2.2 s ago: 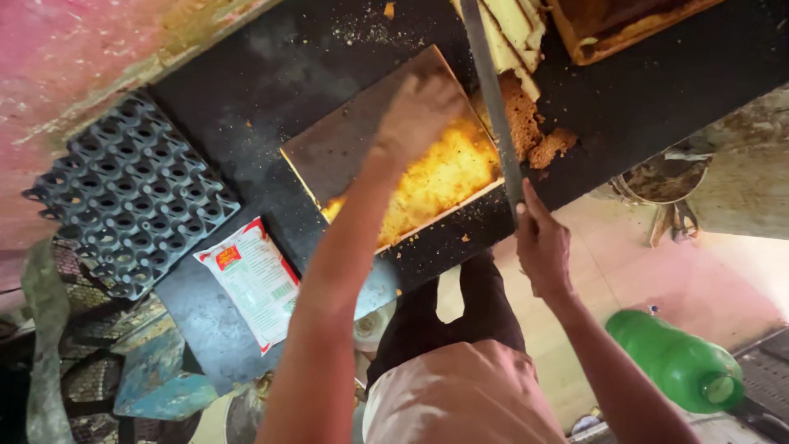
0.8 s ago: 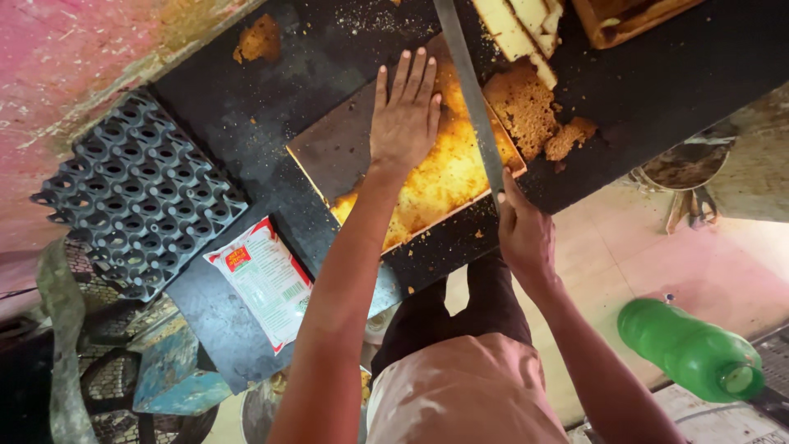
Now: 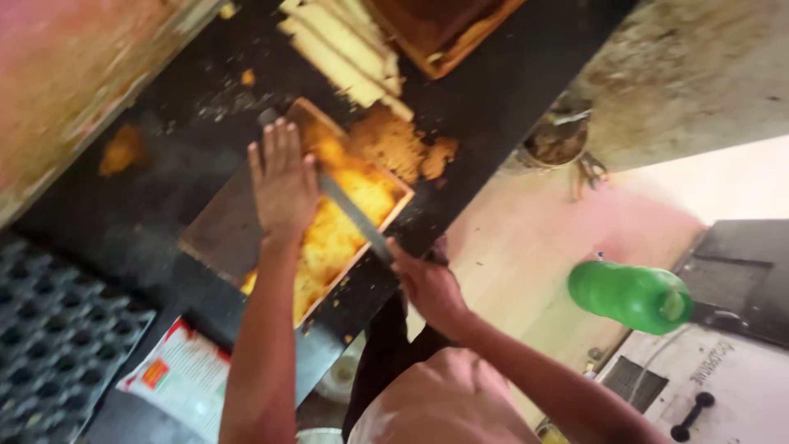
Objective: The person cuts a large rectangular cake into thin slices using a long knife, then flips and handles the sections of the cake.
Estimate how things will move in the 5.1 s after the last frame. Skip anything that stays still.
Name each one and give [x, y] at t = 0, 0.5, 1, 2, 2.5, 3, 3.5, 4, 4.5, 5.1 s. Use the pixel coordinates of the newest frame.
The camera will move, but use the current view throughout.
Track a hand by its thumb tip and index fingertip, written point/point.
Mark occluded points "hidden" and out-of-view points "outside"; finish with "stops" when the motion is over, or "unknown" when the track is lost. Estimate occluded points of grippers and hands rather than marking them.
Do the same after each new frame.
long knife with wooden handle: [357, 217] [339, 214] [302, 238] [360, 187] [351, 211] [280, 251] [252, 270] [247, 289] [340, 192] [275, 259]
large dark brown cake crust sheet: [253, 185] [253, 185] [253, 185] [231, 151] [168, 157] stops
medium brown cake crust piece: [216, 247] [216, 247] [216, 247] [216, 247] [216, 247] [216, 247] [216, 247] [210, 241] [424, 72] [424, 72]
left hand: [312, 157]/[291, 123] [282, 189]/[245, 165] [263, 213]/[223, 193] [196, 148]/[171, 120] [191, 192]/[177, 179] [216, 255]/[182, 248] [208, 260]/[176, 250] [190, 273]/[181, 249] [292, 207]/[262, 177] [198, 237]/[159, 234]
right hand: [398, 265]/[388, 236] [390, 261]/[374, 233] [347, 272]/[333, 245] [417, 247]/[407, 218] [407, 265]/[395, 236] [342, 297]/[324, 271] [312, 310]/[296, 284] [313, 320]/[292, 296] [383, 230]/[369, 202] [341, 296]/[323, 271]

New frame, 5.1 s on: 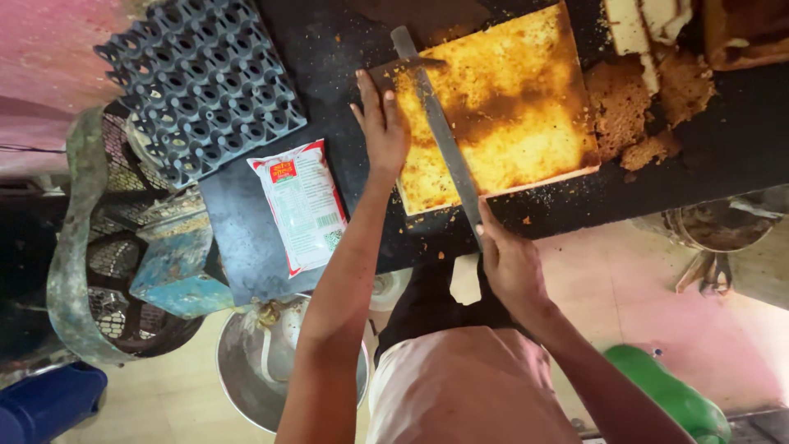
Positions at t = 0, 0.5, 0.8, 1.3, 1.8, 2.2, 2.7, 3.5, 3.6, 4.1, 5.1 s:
long knife with wooden handle: [452, 157] [419, 146] [417, 159] [575, 127] [527, 148] [482, 140] [491, 155] [546, 137] [542, 138] [482, 166] [482, 172]
left hand: [390, 97]/[363, 73] [383, 98]/[365, 74] [381, 98]/[366, 74] [508, 125]/[494, 79] [463, 150]/[442, 111] [463, 150]/[442, 111] [465, 144]/[430, 106] [482, 145]/[459, 103] [485, 145]/[463, 103] [479, 149]/[452, 108] [479, 155]/[450, 113]
right hand: [480, 227]/[483, 196] [447, 219]/[449, 186] [443, 223]/[442, 191] [588, 203]/[595, 173] [549, 221]/[554, 188] [511, 223]/[515, 191] [518, 223]/[521, 192] [558, 221]/[569, 190] [553, 219]/[562, 187] [508, 239]/[515, 209] [508, 247]/[511, 216]

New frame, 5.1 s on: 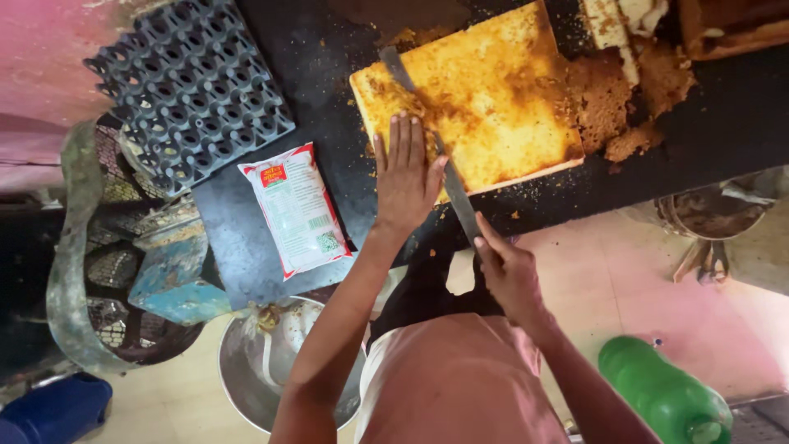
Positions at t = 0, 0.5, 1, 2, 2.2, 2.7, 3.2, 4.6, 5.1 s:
long knife with wooden handle: [449, 176] [597, 144] [539, 155] [517, 149] [524, 146] [532, 141] [578, 126] [606, 110] [606, 110]
left hand: [443, 160]/[412, 121] [580, 133]/[573, 86] outside/[487, 0] [601, 39]/[542, 55] [596, 42]/[536, 56] [592, 46]/[531, 56] [532, 127]/[550, 98] [425, 153]/[385, 119] [482, 132]/[471, 90]
right hand: [480, 247]/[481, 217] [603, 224]/[627, 190] [573, 232]/[579, 201] [557, 213]/[562, 175] [564, 214]/[569, 177] [573, 200]/[577, 164] [602, 213]/[613, 182] [523, 125]/[536, 74] [498, 116]/[499, 73]

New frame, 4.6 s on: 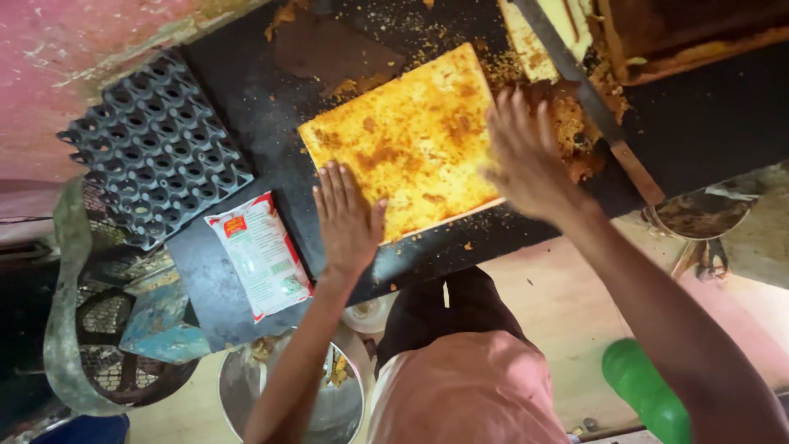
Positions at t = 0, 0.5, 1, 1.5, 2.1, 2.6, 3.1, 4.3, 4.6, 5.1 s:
left hand: [383, 197]/[341, 164] [439, 173]/[425, 130] [395, 229]/[373, 187] [458, 248]/[436, 218] [445, 179]/[429, 148] [416, 145]/[396, 109] [387, 180]/[356, 153] [439, 198]/[432, 158] [408, 212]/[373, 181] [501, 216]/[508, 180]
right hand: [476, 167]/[487, 113] [451, 157]/[450, 113] [494, 190]/[487, 143] [532, 213]/[504, 192] [456, 167]/[448, 137] [432, 138]/[425, 98] [428, 180]/[403, 158] [442, 229]/[444, 200] [457, 169]/[472, 129] [487, 251]/[502, 212]

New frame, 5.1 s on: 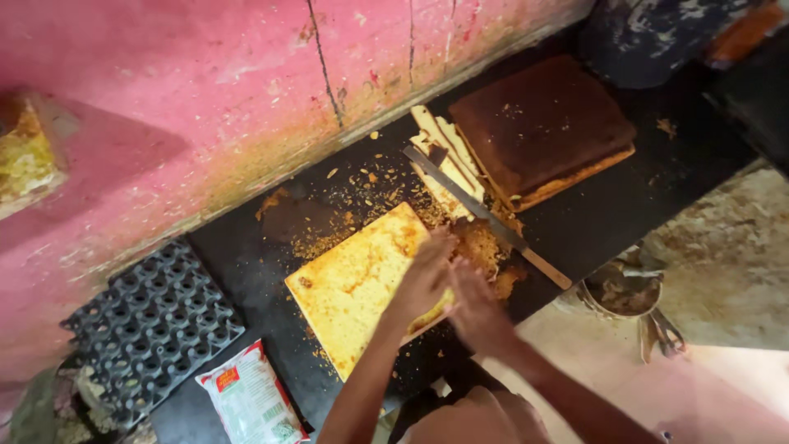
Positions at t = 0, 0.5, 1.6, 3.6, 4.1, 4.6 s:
left hand: [449, 268]/[447, 237] [412, 280]/[390, 251] [365, 283]/[354, 253] [363, 290]/[363, 283] unknown
right hand: [446, 304]/[450, 266] [427, 274]/[429, 239] [519, 249]/[505, 247] [567, 243]/[624, 235] [594, 249]/[655, 241] [601, 251]/[596, 249]

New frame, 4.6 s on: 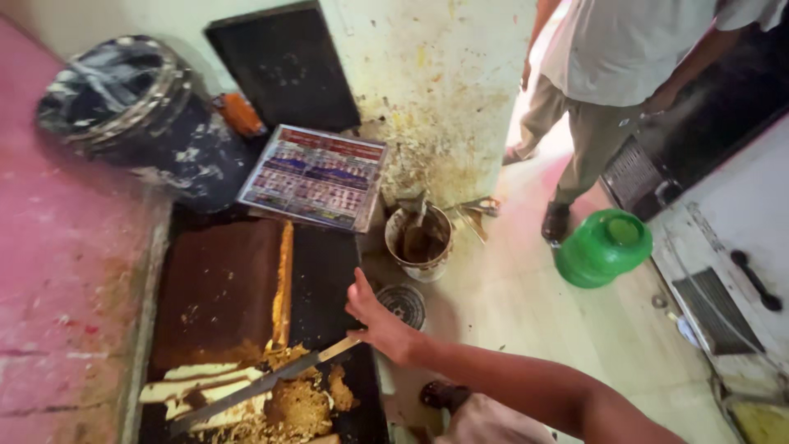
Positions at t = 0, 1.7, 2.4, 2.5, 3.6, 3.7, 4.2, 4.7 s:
left hand: [296, 405]/[260, 408] outside outside outside outside outside outside outside
right hand: [350, 297]/[360, 269] outside outside outside outside outside outside outside

